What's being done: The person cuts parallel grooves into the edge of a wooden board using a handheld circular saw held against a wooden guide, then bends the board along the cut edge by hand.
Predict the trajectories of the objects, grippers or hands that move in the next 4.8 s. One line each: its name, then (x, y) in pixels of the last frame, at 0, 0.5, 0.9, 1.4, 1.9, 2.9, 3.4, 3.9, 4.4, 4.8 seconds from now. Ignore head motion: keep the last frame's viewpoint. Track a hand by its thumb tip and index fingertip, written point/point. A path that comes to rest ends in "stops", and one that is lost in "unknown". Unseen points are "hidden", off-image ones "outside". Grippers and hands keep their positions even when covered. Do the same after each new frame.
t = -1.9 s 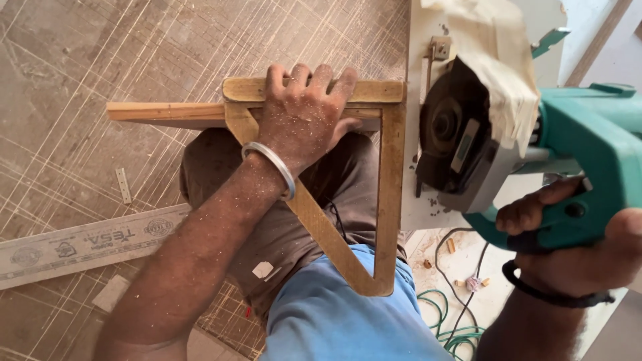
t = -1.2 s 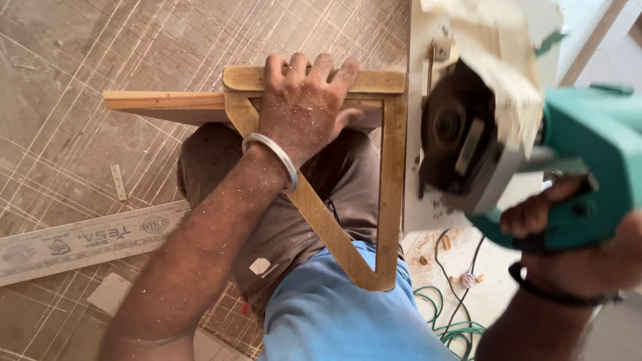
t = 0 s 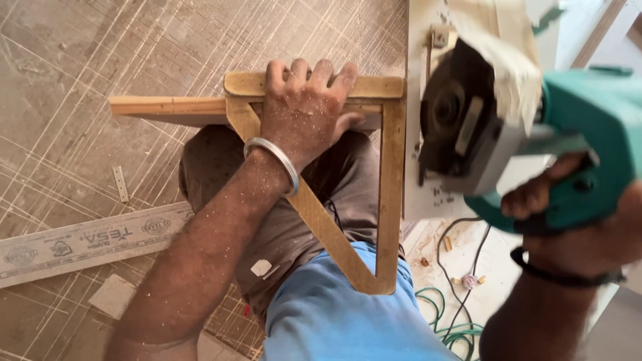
teal circular saw with white base plate: (517, 108) (520, 136) (519, 84) (515, 145) (516, 118) (516, 143) (515, 90) (517, 114) (512, 125) (514, 83)
right hand: outside/(555, 193) (630, 240)/(553, 222) (632, 163)/(556, 162) (635, 256)/(553, 231) (635, 214)/(550, 202) (633, 253)/(549, 232) (639, 171)/(553, 168) outside/(555, 195) (627, 226)/(546, 214) (639, 156)/(552, 159)

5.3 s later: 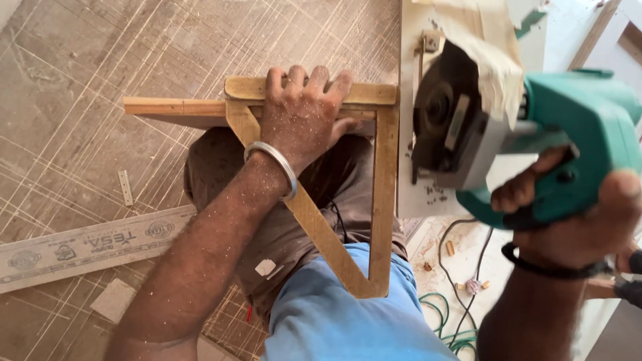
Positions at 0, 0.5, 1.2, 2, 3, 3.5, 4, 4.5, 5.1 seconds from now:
teal circular saw with white base plate: (507, 108) (505, 144) (505, 92) (505, 139) (508, 158) (506, 124) (506, 91) (501, 144) (498, 100)
right hand: (621, 190)/(543, 182) (606, 238)/(545, 217) (615, 149)/(539, 155) (618, 241)/(541, 223) (616, 264)/(542, 241) (615, 209)/(540, 202) (623, 156)/(541, 161) (610, 247)/(535, 229) (609, 163)/(539, 168)

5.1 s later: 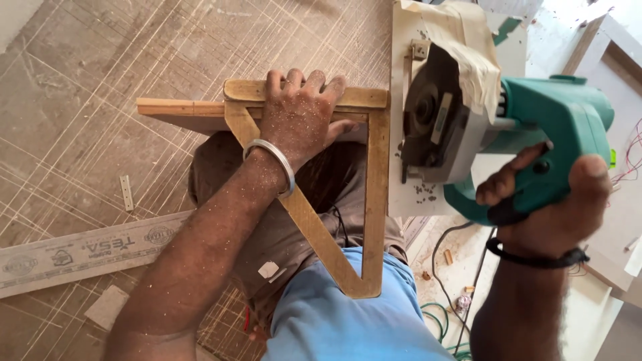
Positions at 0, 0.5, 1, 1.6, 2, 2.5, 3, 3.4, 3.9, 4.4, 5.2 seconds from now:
teal circular saw with white base plate: (485, 112) (490, 126) (491, 163) (491, 133) (491, 123) (493, 169) (493, 135) (492, 110) (492, 169) (494, 152) (489, 115)
right hand: (587, 170)/(525, 175) (598, 194)/(525, 191) (574, 252)/(530, 252) (596, 206)/(529, 207) (593, 194)/(530, 189) (582, 260)/(534, 261) (600, 219)/(532, 219) (604, 185)/(534, 182) (587, 260)/(530, 256) (580, 234)/(533, 239) (593, 195)/(532, 186)

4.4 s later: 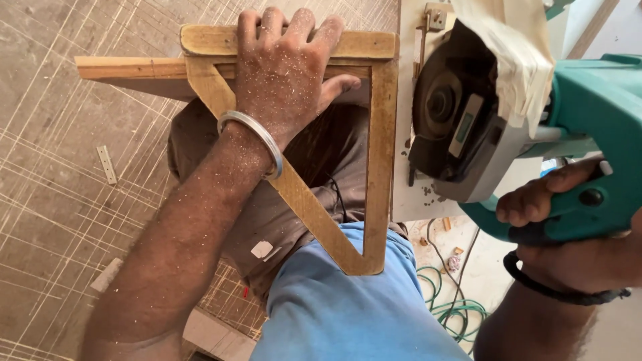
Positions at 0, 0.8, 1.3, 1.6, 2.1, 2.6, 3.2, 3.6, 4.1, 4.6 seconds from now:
teal circular saw with white base plate: (518, 104) (517, 57) (515, 114) (515, 112) (513, 109) (514, 99) (514, 88) (515, 86) (516, 96) (514, 96)
left hand: (355, 83)/(330, 23) (352, 83)/(327, 23) (356, 80)/(331, 19) (357, 79)/(332, 21) (355, 78)/(329, 20) (357, 80)/(327, 23) (355, 78)/(327, 25) (355, 78)/(323, 27) (353, 75)/(320, 20) (353, 76)/(323, 10)
right hand: (617, 200)/(558, 205) outside/(563, 144) (623, 225)/(553, 213) (603, 211)/(556, 212) (609, 221)/(555, 210) (619, 215)/(562, 204) (638, 192)/(565, 193) (636, 189)/(564, 189) (632, 207)/(562, 199) (633, 214)/(556, 200)

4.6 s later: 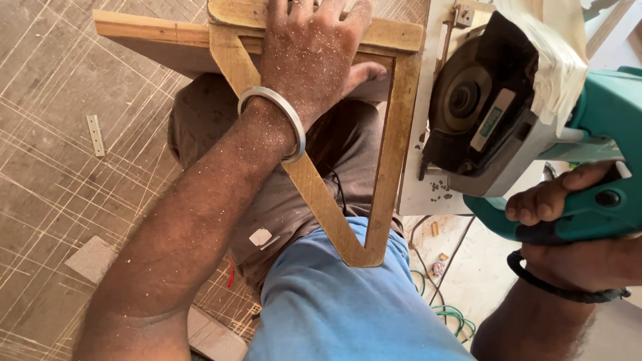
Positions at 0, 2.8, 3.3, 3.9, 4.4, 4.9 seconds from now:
teal circular saw with white base plate: (537, 104) hidden (603, 96) (463, 97) (465, 108) (453, 115)
triangular wooden guide: (330, 105) (333, 122) (348, 113) (338, 120) (337, 121) (312, 102)
brown wooden board with pale edge: (333, 67) (325, 67) (366, 43) (370, 49) (370, 48) (364, 28)
left hand: (381, 69)/outside (378, 72)/(355, 9) (392, 64)/outside (361, 74)/(331, 10) (352, 67)/outside (353, 17)/outside

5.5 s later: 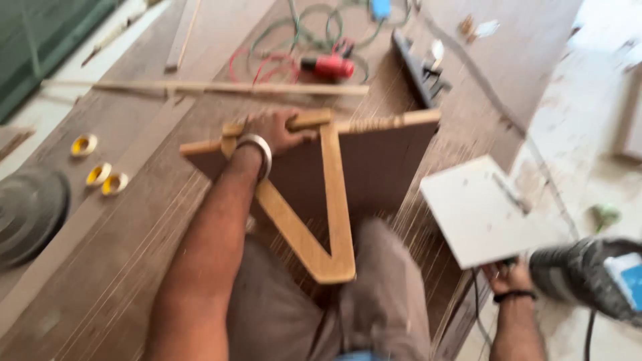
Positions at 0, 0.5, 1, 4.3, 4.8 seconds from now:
teal circular saw with white base plate: (483, 214) (469, 212) (468, 198) (479, 184) (479, 184)
triangular wooden guide: (296, 186) (287, 188) (251, 161) (292, 191) (288, 184)
brown wooden board with pale edge: (316, 170) (309, 161) (288, 144) (321, 156) (318, 153)
left hand: (314, 143)/(299, 122) (309, 143)/(291, 118) (281, 117)/(270, 98) (316, 137)/(293, 99) (315, 134)/(291, 100)
right hand: (520, 250)/(503, 245) (506, 253)/(489, 257) (499, 232)/(502, 232) unknown

